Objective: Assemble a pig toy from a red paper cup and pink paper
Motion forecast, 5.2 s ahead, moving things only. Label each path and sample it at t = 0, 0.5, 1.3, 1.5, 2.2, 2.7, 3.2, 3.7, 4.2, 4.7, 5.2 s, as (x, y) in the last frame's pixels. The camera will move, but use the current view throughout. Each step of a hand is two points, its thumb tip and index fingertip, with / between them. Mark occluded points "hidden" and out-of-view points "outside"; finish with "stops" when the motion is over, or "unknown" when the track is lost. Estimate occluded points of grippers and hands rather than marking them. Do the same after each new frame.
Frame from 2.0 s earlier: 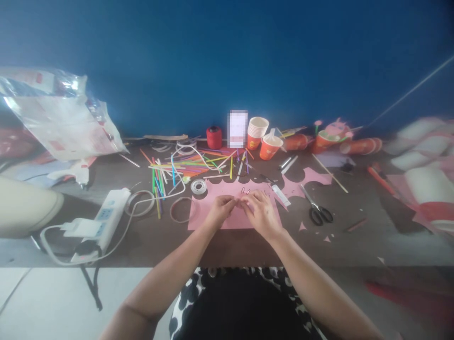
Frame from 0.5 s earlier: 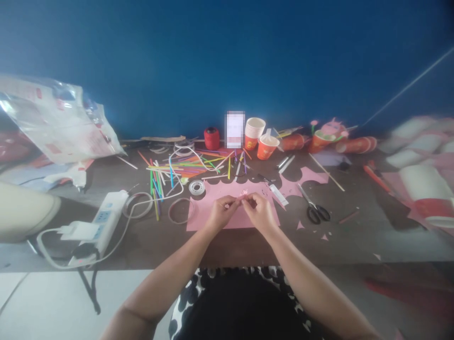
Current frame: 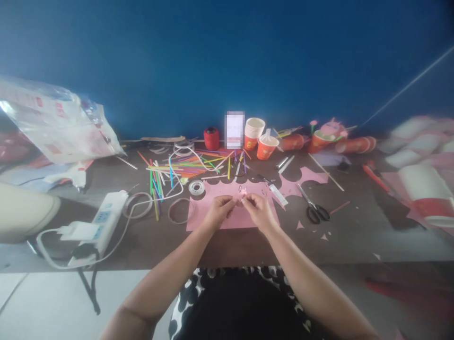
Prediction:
pink paper pig face: (239, 195) (236, 192) (237, 186) (259, 183) (291, 179) (303, 190) (310, 176) (283, 147) (277, 153) (308, 161) (275, 207)
red paper cup: (267, 147) (267, 147) (267, 147) (267, 147) (267, 147) (267, 147) (267, 147) (266, 145) (263, 149) (268, 179) (250, 202)
left hand: (238, 199)/(239, 206) (234, 196)/(232, 204) (233, 192)/(235, 198) (247, 192)/(255, 185) (278, 185)/(276, 161) (288, 186)/(292, 189) (264, 150)/(260, 140) (266, 136)/(266, 123) (270, 136)/(268, 139) (273, 155)/(267, 150) (253, 194)/(250, 189)
right hand: (243, 200)/(243, 205) (247, 199)/(249, 206) (268, 190)/(264, 190) (262, 194)/(262, 187) (301, 183)/(300, 185) (309, 192)/(318, 182) (308, 167)/(307, 166) (286, 147)/(283, 142) (277, 153)/(274, 151) (310, 163)/(306, 164) (289, 208)/(283, 209)

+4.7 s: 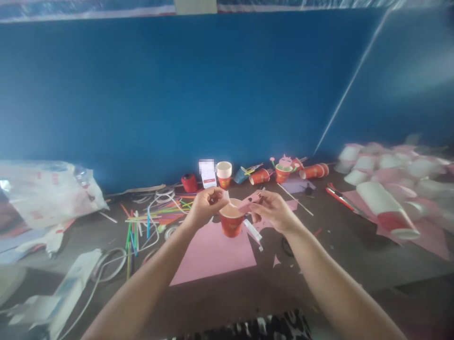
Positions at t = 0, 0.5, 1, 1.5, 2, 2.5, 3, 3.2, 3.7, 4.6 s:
pink paper pig face: (248, 204) (225, 251) (220, 255) (214, 256) (217, 256) (223, 242) (226, 229) (225, 224) (218, 210) (227, 220)
red paper cup: (231, 220) (217, 247) (221, 268) (219, 271) (222, 277) (224, 286) (227, 252) (225, 240) (222, 237) (219, 245)
left hand: (227, 200)/(224, 196) (213, 239)/(212, 234) (217, 252)/(219, 247) (213, 258)/(217, 251) (215, 269)/(217, 255) (220, 256)/(218, 244) (224, 248)/(215, 219) (225, 254)/(215, 220) (220, 235)/(219, 229) (220, 243)/(220, 233)
right hand: (248, 207)/(249, 206) (237, 251)/(229, 253) (229, 258)/(223, 261) (219, 255)/(220, 254) (221, 257)/(219, 255) (219, 249)/(222, 250) (222, 227)/(225, 230) (221, 223)/(224, 225) (235, 234)/(236, 227) (238, 244)/(232, 245)

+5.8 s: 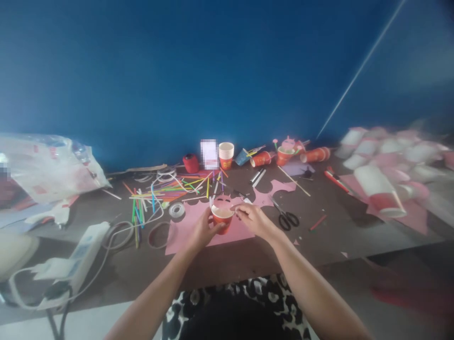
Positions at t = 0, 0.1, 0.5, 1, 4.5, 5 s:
pink paper pig face: (224, 203) (226, 204) (242, 183) (243, 155) hidden hidden
red paper cup: (222, 218) (223, 218) (238, 195) (242, 167) (266, 171) (266, 171)
left hand: (224, 222)/(220, 209) (225, 223)/(221, 208) (239, 200)/(235, 187) (247, 172)/(239, 163) (208, 257)/(211, 244) (205, 255)/(209, 237)
right hand: (238, 211)/(231, 212) (239, 214)/(233, 216) (251, 191)/(248, 195) (252, 162)/(248, 164) unknown

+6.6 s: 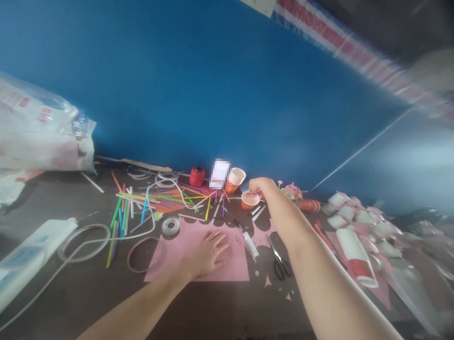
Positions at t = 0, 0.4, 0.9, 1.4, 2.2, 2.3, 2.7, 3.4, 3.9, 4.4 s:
pink paper pig face: (253, 192) (254, 186) (258, 186) (269, 187) stops
red paper cup: (249, 201) (249, 199) (251, 199) (265, 201) stops
left hand: (224, 264)/(231, 245) (223, 263)/(230, 244) (222, 262)/(230, 244) (222, 261)/(229, 238) (221, 262)/(226, 237) (219, 265)/(224, 238) (201, 271)/(207, 239) (194, 269)/(199, 239) stops
right hand: (250, 192)/(252, 190) (252, 191)/(255, 193) (261, 191)/(260, 193) (260, 226)/(256, 222) (214, 276)/(227, 244) (213, 277)/(227, 245) (215, 277)/(228, 248) (204, 271)/(218, 236) (201, 271)/(212, 240) (201, 270)/(218, 238)

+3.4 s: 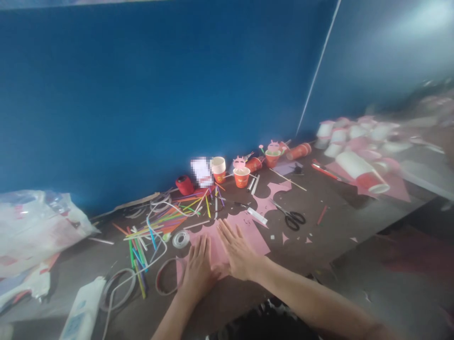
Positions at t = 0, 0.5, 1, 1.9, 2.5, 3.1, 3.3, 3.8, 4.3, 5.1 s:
white glue tube: (258, 216) (258, 216) (258, 216) (258, 216) (258, 216) (258, 216) (258, 216) (261, 218) (266, 196) (265, 199)
left hand: (218, 263)/(210, 239) (219, 265)/(210, 239) (220, 264)/(210, 238) (220, 266)/(211, 239) (220, 264)/(210, 238) (220, 265)/(213, 239) (223, 264)/(215, 238) (225, 261)/(215, 238) (220, 262)/(216, 246) (246, 264)/(244, 245)

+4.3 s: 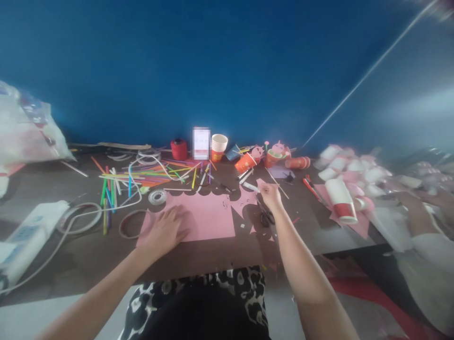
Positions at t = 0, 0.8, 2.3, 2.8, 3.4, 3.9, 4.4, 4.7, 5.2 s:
scalloped pink paper scrap: (250, 198) (250, 198) (256, 199) (264, 203) (266, 201) (269, 201) (247, 210) (227, 213) (226, 219)
left hand: (186, 229)/(188, 214) (210, 238)/(214, 222) (243, 214)/(245, 207) (257, 215)/(264, 201) (264, 221)/(264, 200) (254, 193)/(259, 193) (237, 205)/(232, 207) (222, 211)/(219, 208) (217, 214)/(216, 214)
right hand: (261, 189)/(259, 187) (259, 202)/(255, 203) (266, 203)/(264, 202) (266, 203)/(264, 204) (275, 206)/(275, 210) (268, 194)/(266, 192) (239, 203)/(237, 204) (225, 210)/(223, 208) (224, 215)/(219, 215)

